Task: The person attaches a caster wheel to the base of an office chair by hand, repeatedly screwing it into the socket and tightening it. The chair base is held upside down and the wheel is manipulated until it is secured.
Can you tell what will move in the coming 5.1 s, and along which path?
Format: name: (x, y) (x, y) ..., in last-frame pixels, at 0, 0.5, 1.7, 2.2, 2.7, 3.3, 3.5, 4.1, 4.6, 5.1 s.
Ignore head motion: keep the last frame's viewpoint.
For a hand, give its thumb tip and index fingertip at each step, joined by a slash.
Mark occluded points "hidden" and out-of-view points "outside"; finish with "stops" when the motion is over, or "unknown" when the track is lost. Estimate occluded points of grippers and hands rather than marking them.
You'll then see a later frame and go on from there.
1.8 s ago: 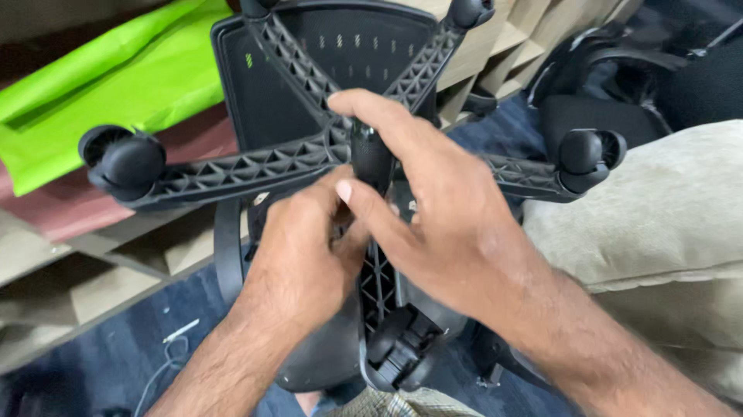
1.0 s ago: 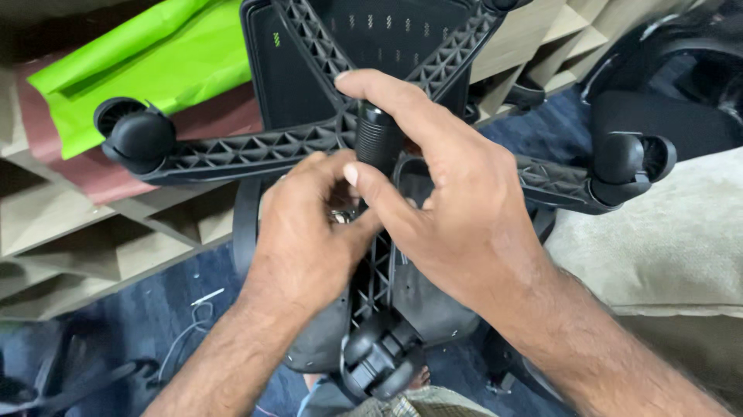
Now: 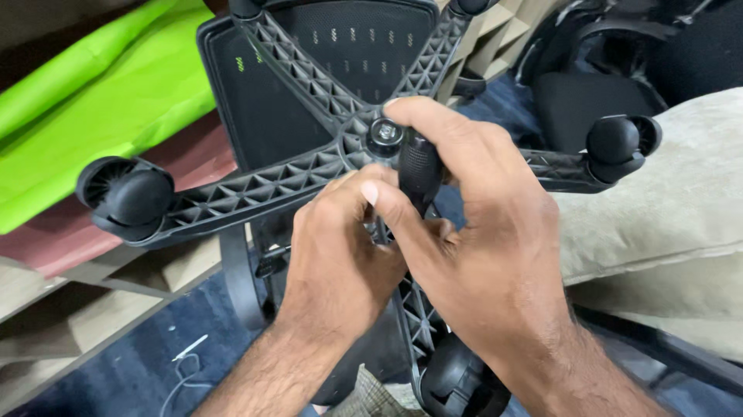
black-handled screwdriver: (419, 171) (428, 167) (430, 152) (443, 164) (443, 114) (448, 134) (445, 145) (438, 153) (413, 157) (398, 162)
left hand: (429, 224)/(400, 198) (416, 244)/(407, 208) (432, 222)/(403, 196) (432, 234)/(421, 207) (436, 186)/(426, 162) (443, 209)/(422, 198) (447, 211)/(443, 180) (441, 218)/(433, 188) (436, 225)/(430, 185) (413, 233)/(396, 212)
right hand: (386, 191)/(406, 113) (417, 201)/(426, 118) (427, 185)/(418, 109) (416, 186)/(428, 113) (423, 144)/(424, 54) (437, 163)/(437, 79) (430, 190)/(446, 105) (423, 188)/(424, 97) (400, 193)/(396, 102) (385, 201)/(378, 118)

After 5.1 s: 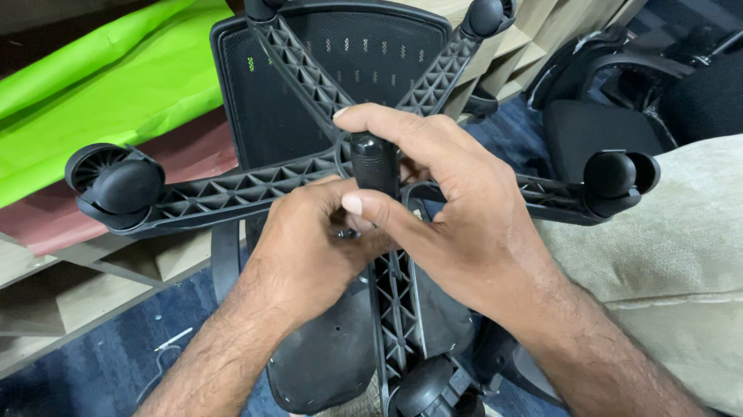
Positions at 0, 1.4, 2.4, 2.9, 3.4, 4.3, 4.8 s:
black-handled screwdriver: (375, 168) (408, 164) (413, 184) (425, 185) (410, 191) (410, 184) (425, 167)
left hand: (389, 244)/(374, 220) (410, 238)/(417, 205) (383, 253)/(411, 214) (391, 256)/(416, 209) (399, 261)/(408, 205) (412, 241)/(395, 205) (416, 236)/(403, 185)
right hand: (352, 207)/(349, 118) (402, 190)/(386, 115) (391, 199)/(377, 123) (406, 209)/(395, 123) (392, 210)/(371, 136) (389, 201)/(388, 143) (411, 177)/(394, 118)

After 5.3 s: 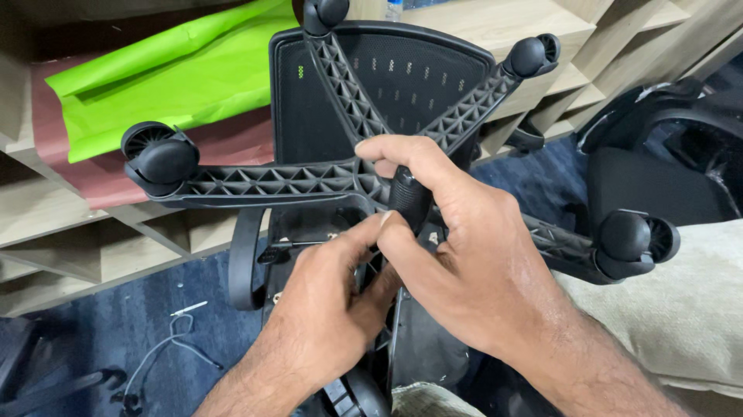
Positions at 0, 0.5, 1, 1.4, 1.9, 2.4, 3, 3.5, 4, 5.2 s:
black-handled screwdriver: (407, 202) (413, 201) (394, 215) (390, 221) (393, 212) (386, 213) (384, 219) (389, 211) (384, 214) (378, 203)
left hand: (396, 278)/(403, 231) (400, 268)/(403, 224) (383, 260)/(400, 213) (370, 267)/(380, 235) (372, 274)/(369, 236) (369, 275)/(368, 228) (367, 276)/(367, 244) (374, 269)/(367, 237) (372, 272)/(376, 239) (376, 261)/(366, 234)
right hand: (390, 217)/(368, 148) (390, 213)/(380, 147) (363, 227)/(356, 157) (346, 236)/(348, 168) (351, 234)/(360, 161) (355, 238)/(354, 158) (347, 251)/(354, 175) (367, 245)/(365, 163) (366, 248)/(356, 170) (363, 234)/(349, 151)

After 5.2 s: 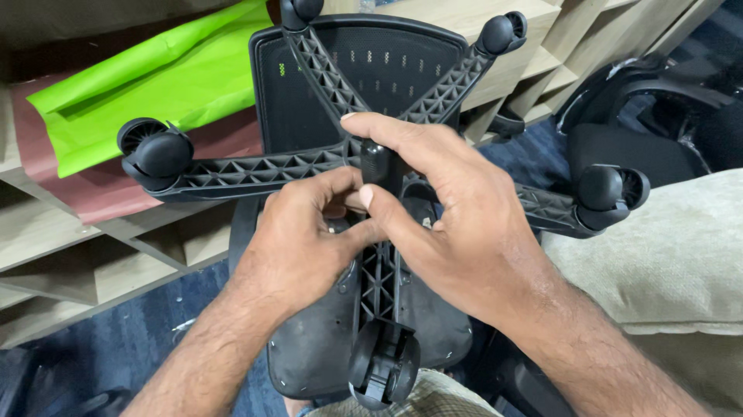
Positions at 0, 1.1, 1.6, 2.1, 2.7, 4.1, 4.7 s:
black-handled screwdriver: (380, 169) (378, 181) (382, 173) (382, 178) (382, 185) (370, 132) (365, 145)
left hand: (382, 229)/(370, 207) (376, 237)/(365, 197) (383, 237)/(370, 200) (372, 242)/(387, 197) (375, 245)/(374, 207) (381, 193)/(376, 167) (372, 199)/(362, 181)
right hand: (370, 194)/(352, 114) (355, 194)/(346, 128) (369, 192)/(359, 122) (344, 201)/(352, 130) (339, 208)/(346, 135) (344, 164)/(342, 57) (355, 175)/(339, 88)

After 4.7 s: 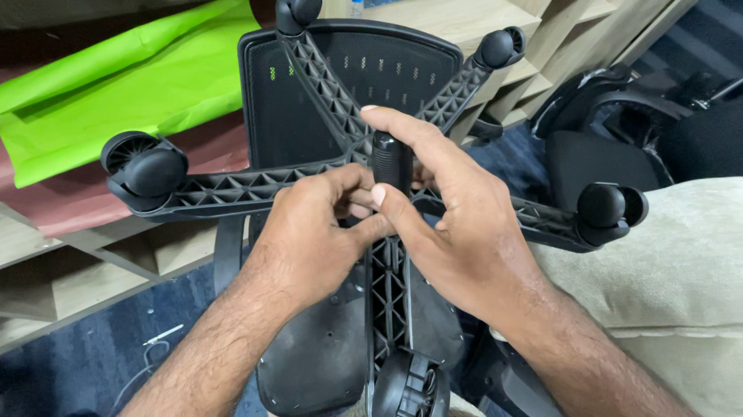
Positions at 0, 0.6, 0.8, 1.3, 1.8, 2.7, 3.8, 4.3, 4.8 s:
black-handled screwdriver: (391, 166) (416, 173) (416, 175) (407, 186) (417, 186) (417, 190) (418, 177) (408, 166) (404, 152)
left hand: (393, 219)/(380, 200) (399, 236)/(399, 200) (412, 231)/(403, 196) (410, 235)/(413, 197) (400, 234)/(384, 212) (393, 249)/(421, 209) (414, 245)/(403, 221) (407, 236)/(407, 203) (414, 216)/(400, 194)
right hand: (384, 198)/(374, 110) (403, 195)/(396, 124) (394, 195)/(398, 129) (389, 203)/(391, 144) (400, 201)/(408, 144) (406, 198)/(402, 133) (398, 201)/(405, 128) (392, 190)/(391, 112) (385, 181)/(385, 84)

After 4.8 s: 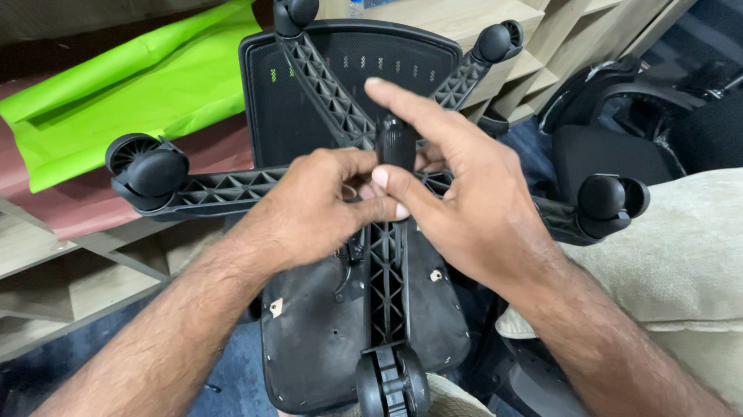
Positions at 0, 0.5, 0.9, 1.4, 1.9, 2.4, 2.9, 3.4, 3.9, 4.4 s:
black-handled screwdriver: (396, 146) (370, 117) (359, 150) (355, 154) (358, 150) (363, 135) (374, 139) (388, 136) (415, 115) (401, 127)
left hand: (408, 210)/(395, 189) (385, 191)/(366, 167) (376, 215)/(349, 192) (376, 210)/(380, 164) (372, 214)/(367, 193) (373, 215)/(360, 190) (377, 204)/(369, 185) (386, 200)/(384, 168) (414, 174)/(404, 142) (409, 196)/(378, 179)
right hand: (376, 175)/(373, 78) (355, 154)/(356, 42) (347, 185)/(345, 93) (343, 179)/(337, 106) (345, 176)/(340, 98) (342, 160)/(345, 83) (354, 162)/(360, 89) (385, 157)/(359, 92) (404, 139)/(395, 66) (391, 158)/(396, 101)

